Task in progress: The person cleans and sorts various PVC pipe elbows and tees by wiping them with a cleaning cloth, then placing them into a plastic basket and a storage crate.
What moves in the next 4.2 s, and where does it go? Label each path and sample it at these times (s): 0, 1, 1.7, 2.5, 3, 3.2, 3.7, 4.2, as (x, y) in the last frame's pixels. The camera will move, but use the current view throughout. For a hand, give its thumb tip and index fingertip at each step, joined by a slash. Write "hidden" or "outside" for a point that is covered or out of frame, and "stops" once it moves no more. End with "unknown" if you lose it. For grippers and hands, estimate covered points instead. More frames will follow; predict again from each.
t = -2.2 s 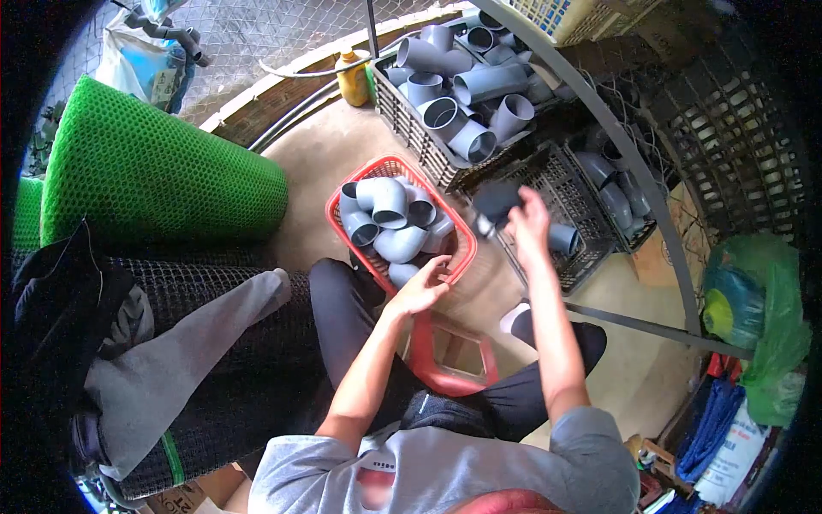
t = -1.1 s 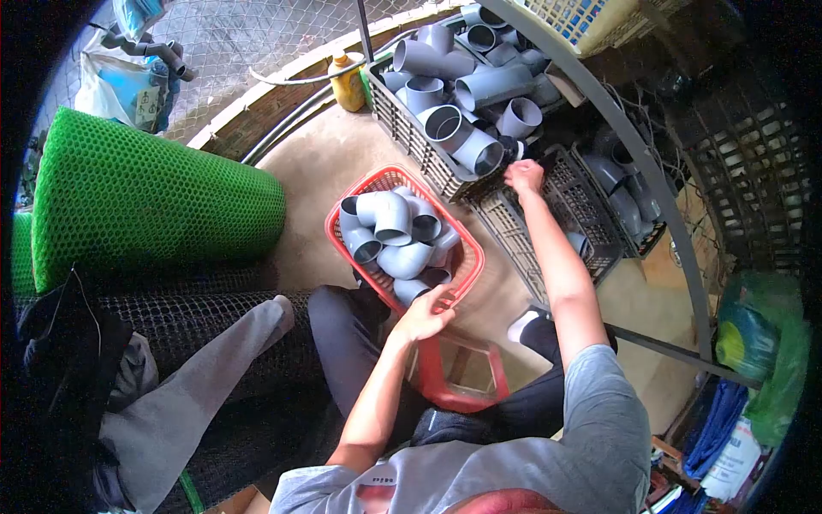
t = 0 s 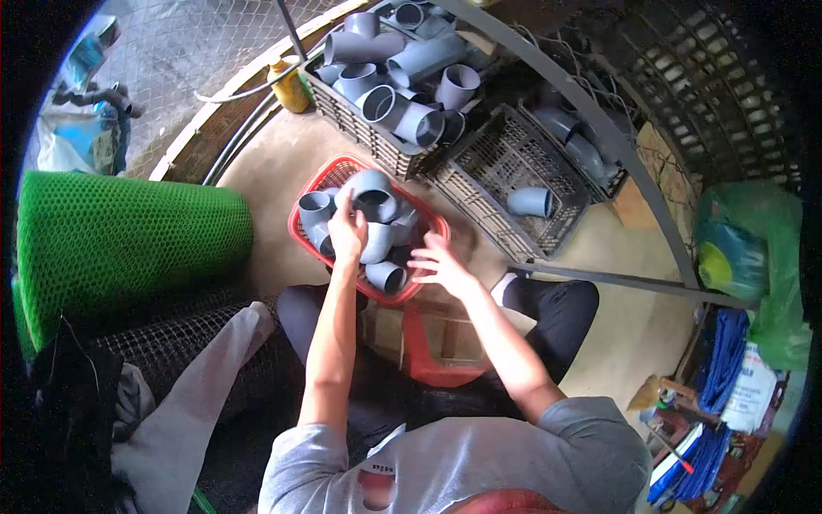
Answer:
grey PVC elbow: (375, 242) (547, 224) (535, 227) stops
grey PVC elbow: (371, 191) (371, 191) (405, 196) (511, 198) stops
grey PVC elbow: hidden hidden hidden (378, 232) (381, 224) (417, 231) (478, 259) (507, 172)
left hand: (361, 215)/(356, 190) (395, 233)/(390, 220) (404, 225)/(396, 210) (390, 263)/(383, 244) (397, 242)/(391, 230) (420, 269)/(421, 261) (404, 230)/(380, 209) (397, 228)/(377, 220)
right hand: (431, 238)/(425, 239) (564, 223)/(545, 220) (489, 232)/(478, 240) (505, 207)/(524, 185) (467, 239)/(467, 237) (474, 235)/(441, 248) (500, 248)/(484, 250) (508, 159)/(528, 173)

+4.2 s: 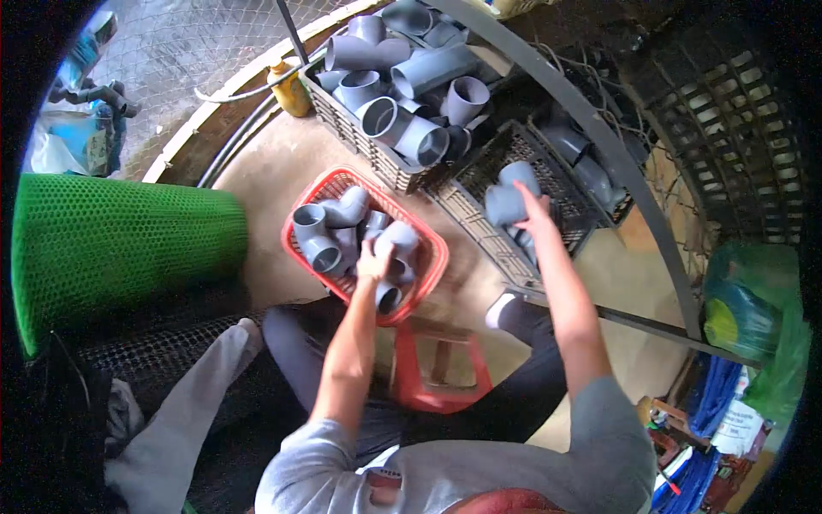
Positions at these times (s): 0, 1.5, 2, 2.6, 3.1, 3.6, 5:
grey PVC elbow: (511, 194) (492, 172) (492, 172) (492, 172) (492, 172) (492, 172) (500, 165)
grey PVC elbow: (397, 240) (521, 187) stops
grey PVC elbow: (385, 297) (383, 296) (407, 277) (433, 303) (490, 231) (483, 188) (481, 191)
grey PVC elbow: (313, 238) (313, 238) (313, 238) (314, 237) (393, 278) stops
left hand: (394, 248)/(374, 237) (390, 282)/(376, 264) (391, 282)/(393, 261) (327, 240)/(320, 224) (386, 285)/(382, 275) (394, 292)/(391, 282) (391, 286)/(391, 277)
right hand: (514, 182)/(534, 195) (444, 251)/(441, 249) (433, 281)/(430, 280) (446, 291)/(432, 292) (483, 227)/(509, 213) (480, 177)/(499, 175) (503, 179)/(506, 187)

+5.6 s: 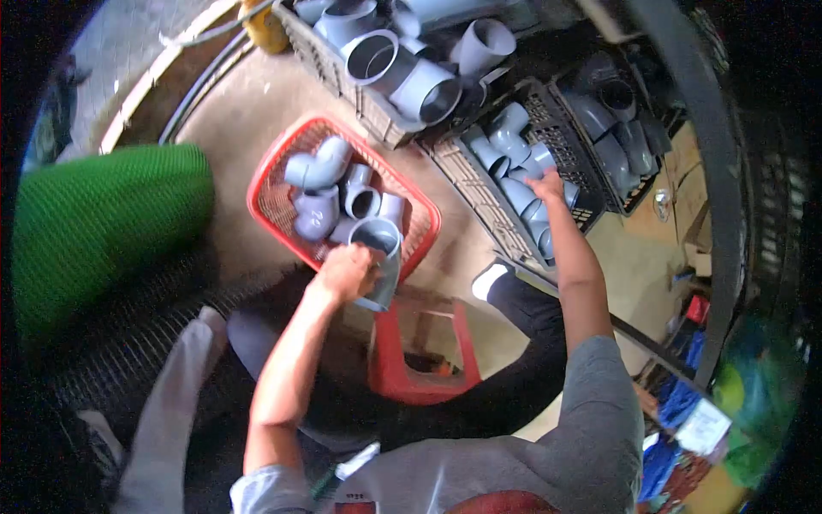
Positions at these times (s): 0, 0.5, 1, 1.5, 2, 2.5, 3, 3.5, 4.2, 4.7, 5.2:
grey PVC elbow: (568, 193) (568, 193) (568, 193) (559, 188) (547, 140) (556, 163) (547, 145) (539, 144) (532, 136) (533, 145) (537, 149)
grey PVC elbow: (537, 161) (524, 152) (522, 162) (530, 178) stops
right hand: (531, 178)/(544, 171) (528, 166)/(528, 157) (535, 171)/(550, 166) (573, 184)/(581, 190) (556, 148)/(576, 156) (573, 171)/(570, 164) (570, 154)/(563, 158) (536, 178)/(559, 166) (529, 144)/(545, 123) (534, 146)/(545, 125) (539, 146)/(549, 137)

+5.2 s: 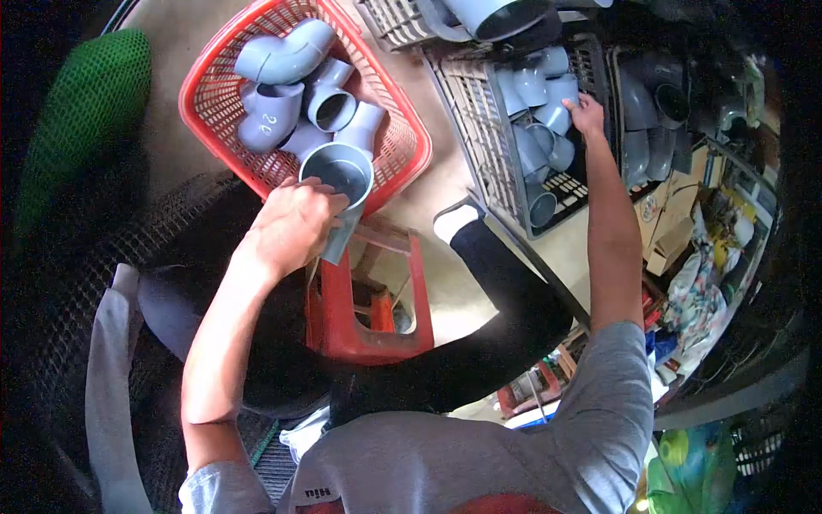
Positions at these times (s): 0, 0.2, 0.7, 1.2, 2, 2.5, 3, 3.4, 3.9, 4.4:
grey PVC elbow: (528, 152) (528, 152) (528, 152) (528, 152) (528, 152) (528, 152) (528, 152) (532, 154) (553, 145) (531, 141)
grey PVC elbow: (554, 148) (554, 148) (563, 152) (586, 176) (583, 164) stops
grey PVC elbow: (338, 197) (342, 194) (344, 200) (359, 197) (355, 198) (361, 201) (358, 203) (359, 203) (358, 202) (363, 210)
left hand: (325, 225)/(332, 215) (333, 218)/(337, 208) (340, 220)/(341, 205) (351, 218)/(355, 201) (351, 220)/(347, 204) (355, 218)/(353, 203) (356, 221)/(354, 206) (355, 223)/(356, 206) (353, 221)/(354, 205) (360, 226)/(359, 213)
right hand: (561, 101)/(574, 96) (555, 98)/(576, 90) (552, 142)/(570, 151) (546, 177)/(571, 164) (555, 163)/(570, 132) (515, 86)/(550, 87) (518, 90)/(548, 89) (516, 159)/(534, 147) (525, 172)/(556, 144) (519, 164)/(542, 131)

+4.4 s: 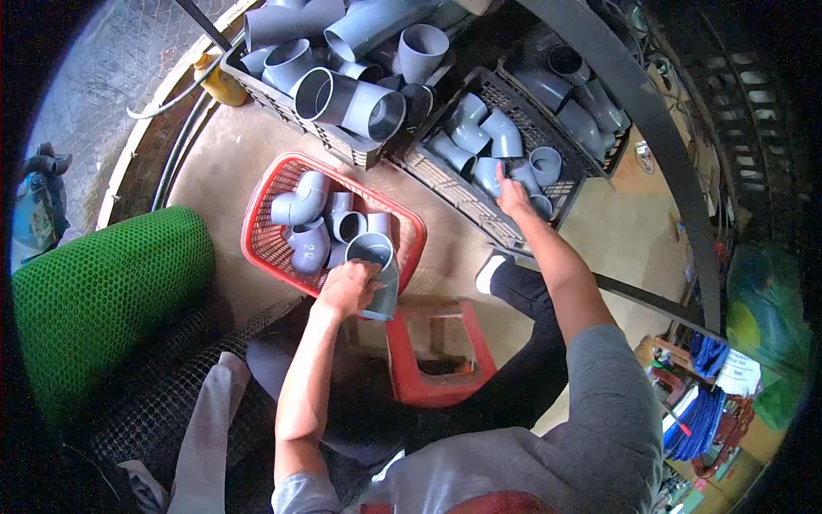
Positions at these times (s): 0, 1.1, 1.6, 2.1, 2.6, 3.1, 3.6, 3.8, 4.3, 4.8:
grey PVC elbow: (375, 274) (378, 272) (379, 270) (422, 266) (497, 224) (531, 165) (477, 114) (477, 113) (494, 93) (485, 101)
left hand: (377, 285)/(374, 277) (375, 284)/(375, 272) (377, 283)/(377, 271) (405, 271)/(409, 265) (423, 279)/(419, 247) (397, 268)/(399, 251) (374, 280)/(380, 257) (372, 283)/(375, 260) (373, 282)/(376, 258) (376, 282)/(382, 257)
right hand: (497, 199)/(498, 164) (526, 201)/(538, 180) (535, 186)/(539, 166) (493, 229)/(493, 213) (505, 248)/(525, 223) (535, 164)/(539, 171) (479, 117)/(489, 128) (470, 116)/(492, 131) (490, 116)/(523, 94) (497, 120)/(502, 85)

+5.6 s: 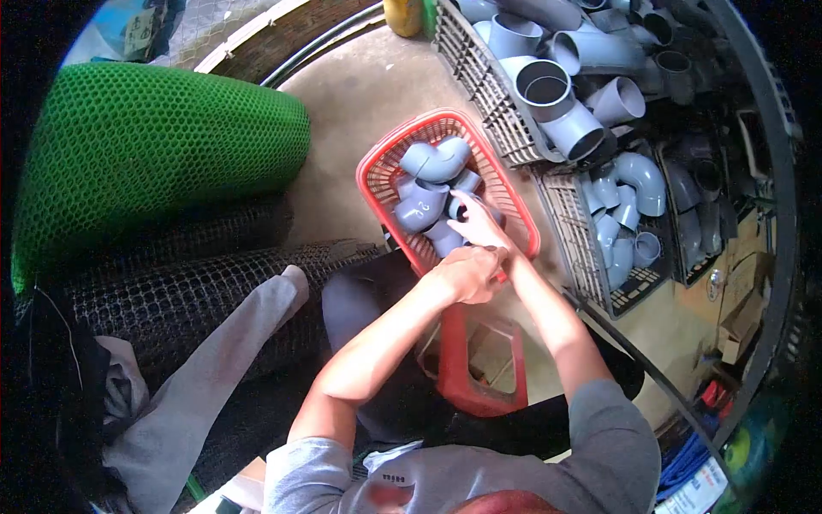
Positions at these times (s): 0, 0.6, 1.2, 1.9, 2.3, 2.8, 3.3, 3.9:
grey PVC elbow marked 20: (420, 206) (494, 234) (632, 288) (650, 224) (648, 234) stops
grey PVC elbow: (435, 159) (435, 159) (435, 159) (435, 159) (435, 159) (435, 159) (439, 168) (539, 297)
left hand: (496, 283)/(501, 256) (494, 279)/(506, 217) (533, 315)/(539, 288) (510, 295)/(517, 267) (507, 298)/(514, 268) (502, 296)/(506, 265) (466, 265)/(453, 217) (540, 298)/(536, 237)
right hand: (451, 221)/(453, 190) (500, 262)/(512, 245) (630, 297)/(651, 293) (644, 235)/(667, 216) (644, 241)/(670, 229) (536, 238)/(539, 226) (433, 162)/(439, 173) (536, 295)/(531, 268)

